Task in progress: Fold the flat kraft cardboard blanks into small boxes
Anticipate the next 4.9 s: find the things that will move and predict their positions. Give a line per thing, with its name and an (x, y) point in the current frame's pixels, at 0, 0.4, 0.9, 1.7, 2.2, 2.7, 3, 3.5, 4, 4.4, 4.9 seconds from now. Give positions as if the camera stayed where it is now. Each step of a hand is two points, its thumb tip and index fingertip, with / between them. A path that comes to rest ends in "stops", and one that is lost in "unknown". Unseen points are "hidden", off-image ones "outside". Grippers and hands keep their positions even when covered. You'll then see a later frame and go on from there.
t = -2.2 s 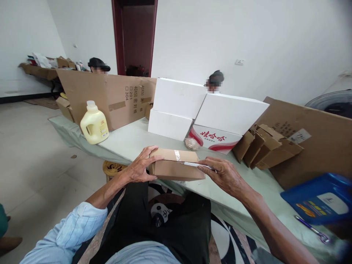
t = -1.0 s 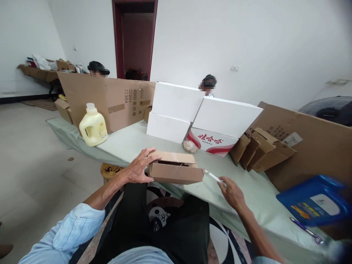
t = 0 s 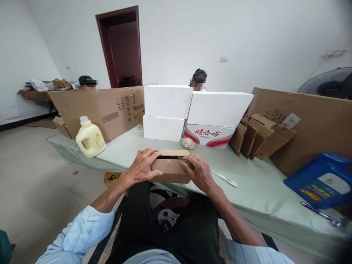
small kraft cardboard box: (171, 166) (170, 166) (168, 174) (168, 168) (164, 169) (163, 171) (162, 172) stops
left hand: (160, 171)/(164, 155) (163, 163)/(166, 159) (167, 165)/(167, 166) (168, 165)/(166, 172) (162, 148)/(159, 149) (164, 154)/(162, 155) (164, 156)/(163, 157) (164, 160)/(163, 158) (164, 161)/(164, 159) (163, 161)/(163, 162) (161, 165)/(161, 170)
right hand: (182, 162)/(181, 163) (180, 163)/(178, 163) (176, 166)/(176, 168) (178, 163)/(177, 165) (179, 166)/(178, 170) (177, 171)/(177, 174) (177, 172)/(176, 174) (176, 173)/(175, 175) (176, 174)/(174, 164) (175, 174)/(173, 166) (175, 175)/(172, 166)

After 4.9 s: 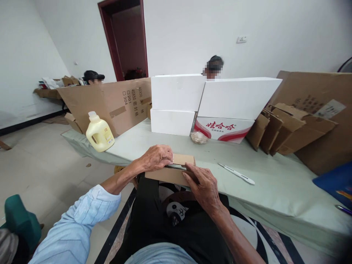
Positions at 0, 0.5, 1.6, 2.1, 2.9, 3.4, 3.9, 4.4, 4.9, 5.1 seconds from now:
small kraft cardboard box: (170, 169) (170, 173) (171, 174) (187, 175) (180, 176) (176, 171) (171, 168) (170, 166) (171, 166) (176, 165)
left hand: (171, 161)/(171, 167) (172, 158)/(170, 162) (193, 130)/(192, 133) (202, 135)/(201, 137) (200, 142)/(200, 142) (198, 134)/(201, 132) (152, 163)/(156, 167) (156, 169)/(162, 152) (146, 180)/(160, 159) (151, 173)/(156, 156)
right hand: (186, 172)/(184, 163) (186, 177)/(183, 168) (184, 183)/(183, 174) (181, 187)/(183, 180) (170, 185)/(173, 182) (184, 180)/(183, 171) (188, 174)/(186, 162) (188, 179)/(183, 175) (185, 181)/(185, 173) (191, 177)/(192, 164)

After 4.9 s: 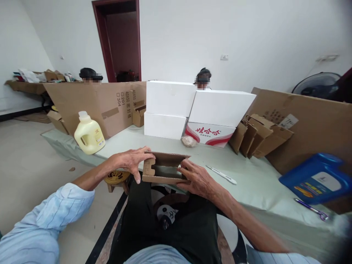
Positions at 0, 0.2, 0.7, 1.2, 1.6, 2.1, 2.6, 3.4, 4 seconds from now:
small kraft cardboard box: (166, 168) (170, 167) (173, 166) (173, 164) (174, 160) (180, 168) (346, 135) (295, 144) (286, 141)
left hand: (141, 182)/(154, 161) (146, 175)/(151, 159) (151, 164)/(145, 150) (155, 148)/(145, 143) (156, 141)/(143, 134) (158, 137)/(156, 136) (149, 152)/(147, 152) (146, 156)/(144, 157) (145, 157)/(143, 159)
right hand: (178, 182)/(179, 174) (185, 178)/(185, 166) (193, 168)/(198, 158) (196, 167)/(193, 169) (195, 179)/(194, 183) unknown

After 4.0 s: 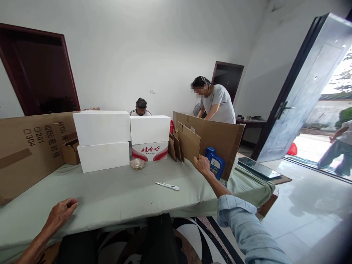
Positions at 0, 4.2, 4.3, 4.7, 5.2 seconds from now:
small kraft cardboard box: (71, 153) (65, 156) (61, 160) (73, 182) (103, 192)
left hand: (78, 203)/(78, 206) (49, 166)/(54, 165) (43, 173)/(49, 171) (44, 206)/(51, 204) (66, 215)/(70, 216)

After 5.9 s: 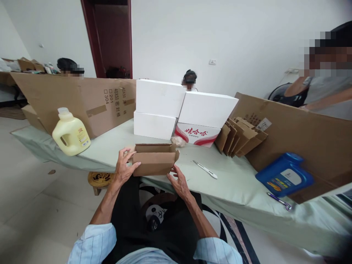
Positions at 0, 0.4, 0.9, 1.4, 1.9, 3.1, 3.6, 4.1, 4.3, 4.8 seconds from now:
small kraft cardboard box: (155, 160) (155, 161) (156, 161) (155, 160) (155, 159) (155, 162) (155, 163) (155, 164) (157, 167) (167, 161)
left hand: (138, 162)/(136, 154) (136, 165)/(134, 165) (135, 165)/(136, 165) (137, 162)/(138, 159) (143, 160)/(138, 160) (135, 160)/(134, 142) unknown
right hand: (168, 173)/(170, 163) (176, 162)/(173, 161) (179, 159)/(176, 166) (177, 160)/(175, 165) (177, 159)/(171, 155) (173, 164)/(175, 168) (174, 168)/(184, 152) (169, 182)/(171, 161) (172, 184)/(172, 163) (181, 171)/(174, 168)

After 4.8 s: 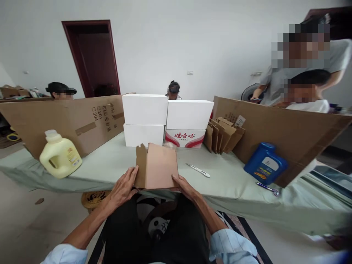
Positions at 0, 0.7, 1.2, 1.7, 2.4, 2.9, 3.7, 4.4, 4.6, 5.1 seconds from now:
white utility knife: (199, 170) (199, 170) (199, 170) (199, 170) (194, 169) (168, 161) (157, 167) (157, 164) (157, 164) (154, 162)
small kraft cardboard box: (158, 167) (160, 167) (155, 167) (149, 168) (150, 169) (152, 171) stops
left hand: (133, 187)/(138, 166) (142, 178)/(160, 167) (139, 181)/(135, 154) (133, 181)/(133, 160) (134, 182)/(134, 167) (136, 185)/(137, 171) (136, 184)/(137, 173) (137, 186)/(139, 171) (137, 185)/(138, 173) (137, 185)/(138, 174)
right hand: (173, 175)/(167, 173) (178, 174)/(171, 177) (174, 168)/(170, 166) (176, 166)/(175, 163) (195, 168)/(193, 170) (170, 162)/(166, 160) (163, 166)/(163, 170) (161, 164)/(161, 164) (161, 163)/(163, 165) (158, 161)/(162, 162)

